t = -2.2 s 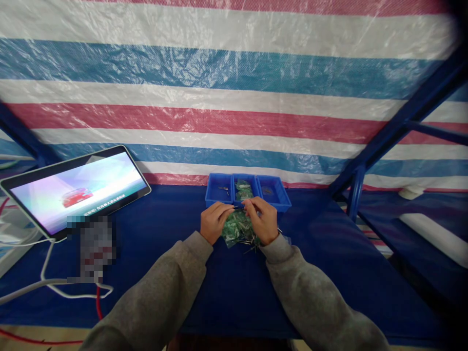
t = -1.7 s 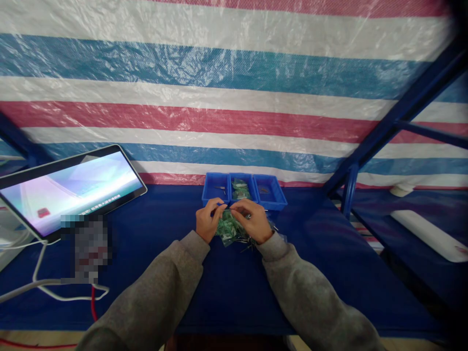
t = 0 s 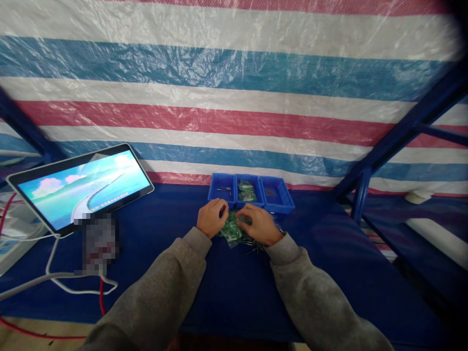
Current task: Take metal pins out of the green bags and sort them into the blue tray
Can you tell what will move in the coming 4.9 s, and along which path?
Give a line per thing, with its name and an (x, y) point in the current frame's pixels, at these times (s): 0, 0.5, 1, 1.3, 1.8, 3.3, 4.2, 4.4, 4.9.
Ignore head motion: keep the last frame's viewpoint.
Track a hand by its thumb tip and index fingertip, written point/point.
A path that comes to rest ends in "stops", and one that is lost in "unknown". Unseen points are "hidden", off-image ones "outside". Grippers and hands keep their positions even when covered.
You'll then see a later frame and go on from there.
thin metal pin: hidden hidden hidden (236, 216) (240, 206) (236, 205) stops
right hand: (239, 222)/(237, 219) (246, 248)/(245, 243) (252, 248)/(248, 250) (237, 220)/(238, 220) (248, 203)/(248, 205) (243, 205)/(243, 206) (243, 205)/(242, 207) (241, 206)/(241, 210) (241, 206)/(242, 211)

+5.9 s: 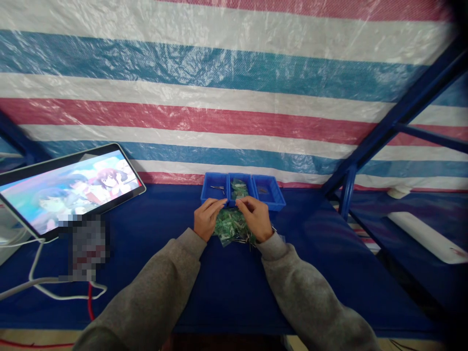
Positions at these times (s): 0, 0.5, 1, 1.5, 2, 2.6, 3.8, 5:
left hand: (222, 207)/(228, 201) (222, 206)/(224, 200) (226, 209)/(225, 201) (223, 207)/(223, 209) (222, 206)/(222, 203) (224, 207)/(222, 201) (215, 199)/(217, 195) (217, 205)/(218, 206)
right hand: (238, 201)/(236, 206) (234, 206)/(231, 206) (234, 206)/(234, 207) (236, 204)/(233, 209) (238, 202)/(235, 206) (236, 205)/(232, 204) (233, 212)/(231, 213) (240, 239)/(237, 241)

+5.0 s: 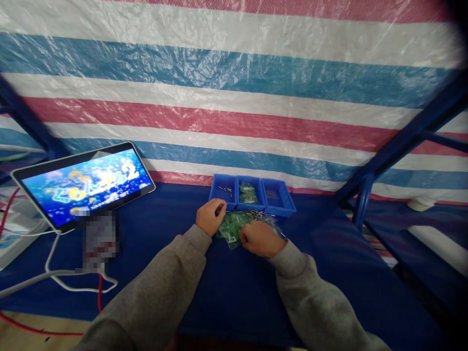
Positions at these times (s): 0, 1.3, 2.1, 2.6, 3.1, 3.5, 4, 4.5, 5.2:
left hand: (226, 206)/(227, 208) (234, 213)/(235, 210) (232, 211)/(234, 209) (232, 211)/(234, 209) (233, 205)/(233, 204) (236, 205)/(236, 202) (231, 207)/(233, 204) (232, 205)/(237, 200) (237, 206)/(235, 200)
right hand: (247, 242)/(245, 244) (248, 206)/(247, 209) (244, 207)/(242, 207) (245, 207)/(243, 209) (242, 201)/(241, 203) (244, 204)/(243, 208) (248, 202)/(248, 210) (250, 202)/(247, 209) (243, 208)/(241, 211)

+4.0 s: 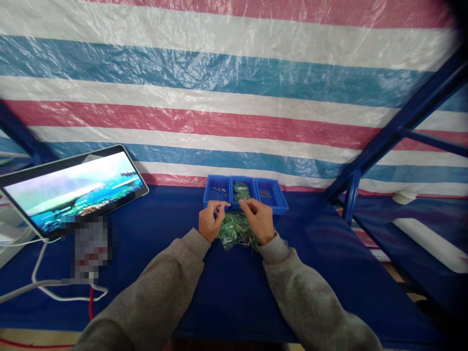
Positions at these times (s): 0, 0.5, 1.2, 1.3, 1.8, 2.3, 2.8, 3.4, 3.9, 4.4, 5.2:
right hand: (241, 202)/(241, 210) (243, 202)/(241, 209) (236, 208)/(235, 211) (236, 209)/(235, 212) (241, 204)/(240, 205) (239, 205)/(237, 209) (244, 203)/(241, 208) (245, 202)/(241, 208) (243, 203)/(240, 209) (235, 211)/(232, 210) (239, 207)/(238, 207)

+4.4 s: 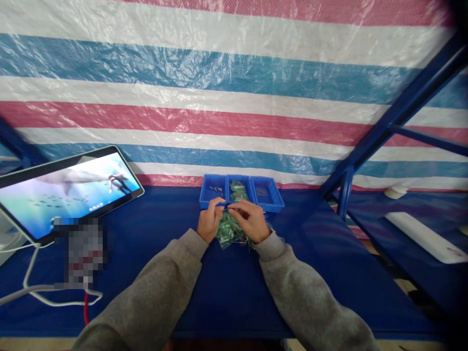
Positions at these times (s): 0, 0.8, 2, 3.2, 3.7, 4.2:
right hand: (230, 210)/(228, 210) (235, 206)/(233, 206) (239, 205)/(238, 212) (236, 205)/(234, 204) (233, 206)/(232, 210) (240, 201)/(235, 206)

